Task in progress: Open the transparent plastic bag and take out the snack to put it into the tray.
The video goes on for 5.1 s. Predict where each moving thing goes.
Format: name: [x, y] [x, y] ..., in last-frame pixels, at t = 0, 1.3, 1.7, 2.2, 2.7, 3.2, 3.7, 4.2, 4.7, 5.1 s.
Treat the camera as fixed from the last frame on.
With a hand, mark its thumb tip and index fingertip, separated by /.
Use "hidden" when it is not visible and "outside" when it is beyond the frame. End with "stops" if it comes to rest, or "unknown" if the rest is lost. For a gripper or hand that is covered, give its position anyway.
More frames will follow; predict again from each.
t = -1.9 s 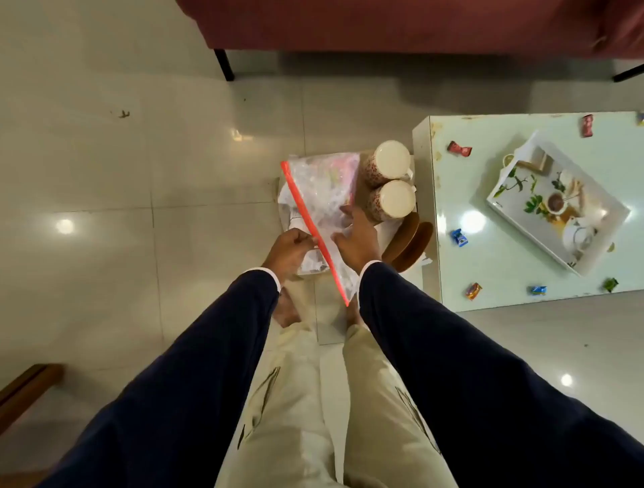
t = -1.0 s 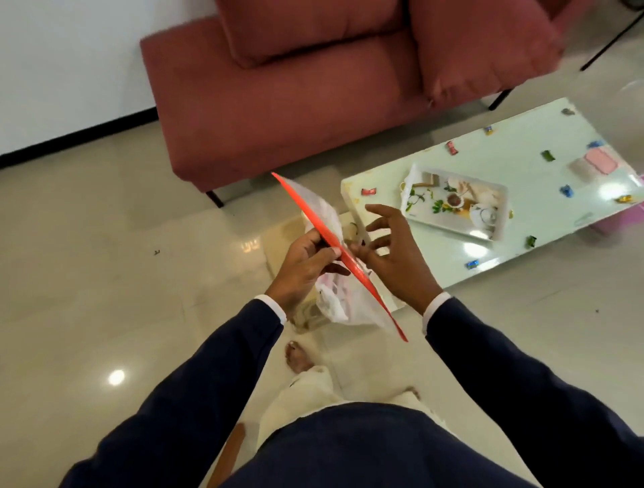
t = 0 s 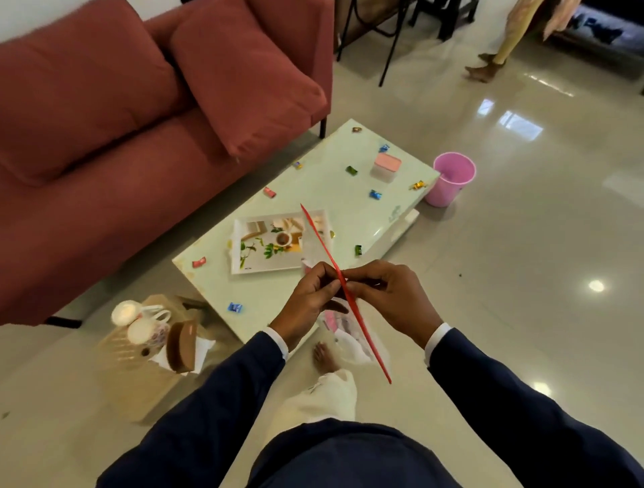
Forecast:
transparent plastic bag with red zip: [344, 317] [407, 150] [417, 151] [403, 152] [399, 152] [396, 158] [369, 160] [352, 149] [317, 149] [258, 229]
pink snack packet: hidden hidden hidden hidden hidden hidden hidden hidden [277, 184] [266, 212]
left hand: [335, 280]/[341, 283] [379, 152]/[383, 152] [385, 157]/[390, 153] [372, 152]/[376, 149] [366, 154]/[370, 151] [364, 140]/[364, 150] [317, 191]/[319, 190] [327, 124]/[341, 111] [274, 147]/[275, 159] [227, 244]/[229, 248]
right hand: [348, 284]/[342, 272] [392, 136]/[387, 134] [402, 134]/[399, 132] [387, 136]/[381, 132] [381, 136]/[379, 143] [374, 135]/[377, 142] [374, 106]/[375, 102] [333, 159]/[312, 153] [285, 188]/[285, 188] [282, 202]/[265, 198]

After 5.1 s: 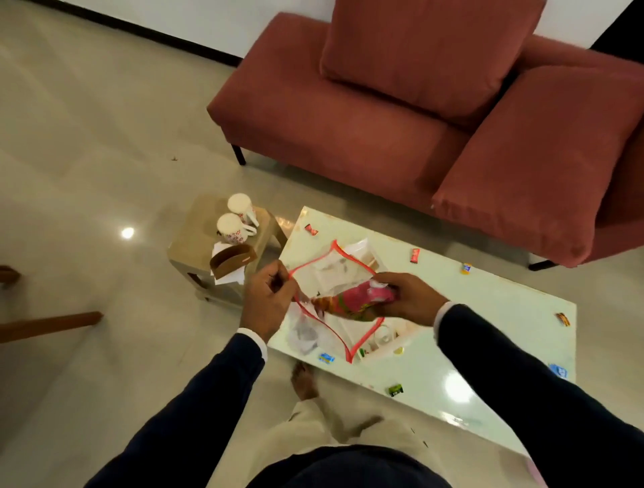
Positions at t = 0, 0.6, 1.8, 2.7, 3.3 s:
transparent plastic bag with red zip: [322, 307] [300, 235] [313, 218] [363, 204] [376, 232]
pink snack packet: [352, 300] [361, 260] [345, 251] hidden hidden
left hand: [291, 284]/[285, 289] [267, 228]/[263, 235] [314, 199]/[313, 207] [301, 228]/[302, 228] [302, 225]/[303, 222]
right hand: [369, 316]/[366, 292] [361, 264]/[367, 254] [330, 216]/[318, 216] [431, 196]/[427, 189] [354, 212]/[349, 215]

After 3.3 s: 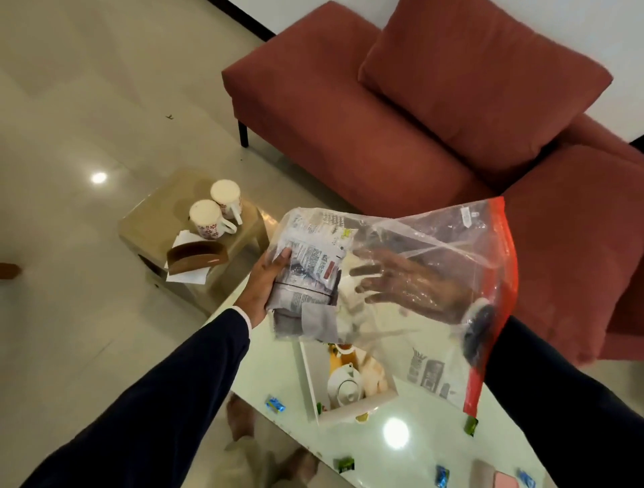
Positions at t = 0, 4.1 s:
transparent plastic bag with red zip: [387, 287] [249, 284]
left hand: [296, 250]/[297, 244] [192, 289]/[206, 284]
right hand: [376, 263]/[360, 256] [389, 311]/[386, 305]

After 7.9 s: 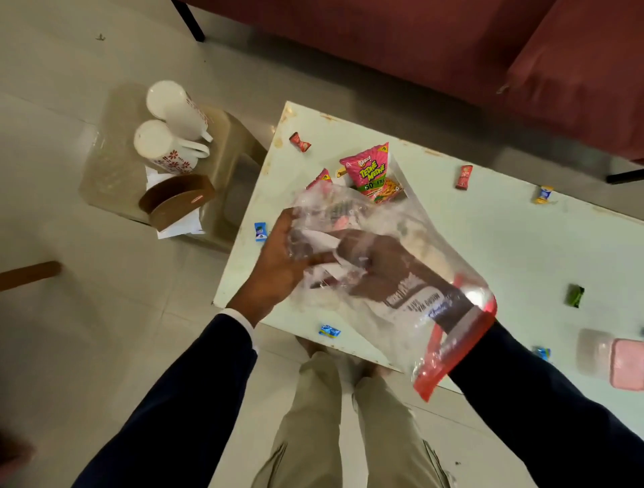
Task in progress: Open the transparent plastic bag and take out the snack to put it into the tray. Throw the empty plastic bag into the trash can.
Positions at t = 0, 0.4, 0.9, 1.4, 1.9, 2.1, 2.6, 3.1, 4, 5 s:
transparent plastic bag with red zip: [387, 277] [264, 249] [261, 257] [301, 274] [384, 293] [460, 337] outside outside outside [639, 435]
red and yellow aloo bhujia packet: [347, 257] [434, 254] [389, 214] [389, 207] stops
left hand: [341, 252]/[314, 210] [215, 247]/[204, 226] [219, 262]/[209, 238] [262, 268]/[249, 243] [352, 272]/[331, 218] [487, 413]/[509, 251] outside unknown
right hand: [388, 288]/[375, 275] [424, 241]/[435, 237] [394, 208]/[387, 206] [395, 201]/[393, 181] [458, 335]/[454, 265] [532, 412]/[506, 337] outside unknown

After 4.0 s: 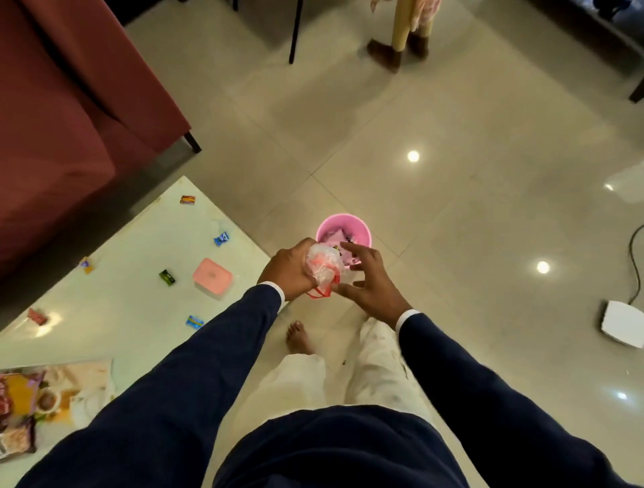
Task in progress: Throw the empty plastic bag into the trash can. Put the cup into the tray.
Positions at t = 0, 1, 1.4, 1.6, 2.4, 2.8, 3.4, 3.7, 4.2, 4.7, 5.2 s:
transparent plastic bag with red zip: [323, 267] [340, 238] [338, 244] stops
left hand: [322, 277]/[318, 250] [328, 241]/[326, 224] [326, 239]/[320, 223] [328, 232]/[314, 211] [180, 406]/[107, 403] outside outside outside outside outside outside
right hand: [331, 287]/[341, 248] [348, 246]/[338, 226] [351, 232]/[341, 222] [346, 225]/[337, 208] [207, 344]/[152, 308] outside outside outside outside outside outside

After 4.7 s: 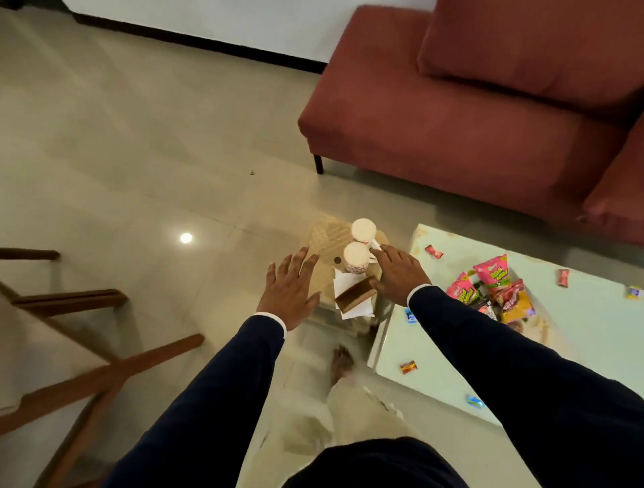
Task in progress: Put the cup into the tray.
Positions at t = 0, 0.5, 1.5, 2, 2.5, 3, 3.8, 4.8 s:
white mug with red flowers: [364, 232] [364, 232] [368, 225] [415, 274] [435, 358] outside [621, 416] [532, 327]
white mug with red flowers: [356, 257] [356, 257] [358, 254] [346, 238] [390, 283] [467, 423] [533, 371] [510, 346]
left hand: [319, 291]/[313, 254] [355, 257]/[348, 229] [368, 262]/[356, 222] [342, 225]/[342, 227] [387, 260]/[393, 274] [474, 412]/[469, 412] [555, 368]/[527, 355] [528, 362]/[516, 333]
right hand: [370, 283]/[374, 254] [383, 252]/[389, 232] [367, 240]/[370, 215] [403, 277]/[420, 274] [416, 372]/[448, 352] outside [623, 439]/[641, 419] [547, 345]/[532, 312]

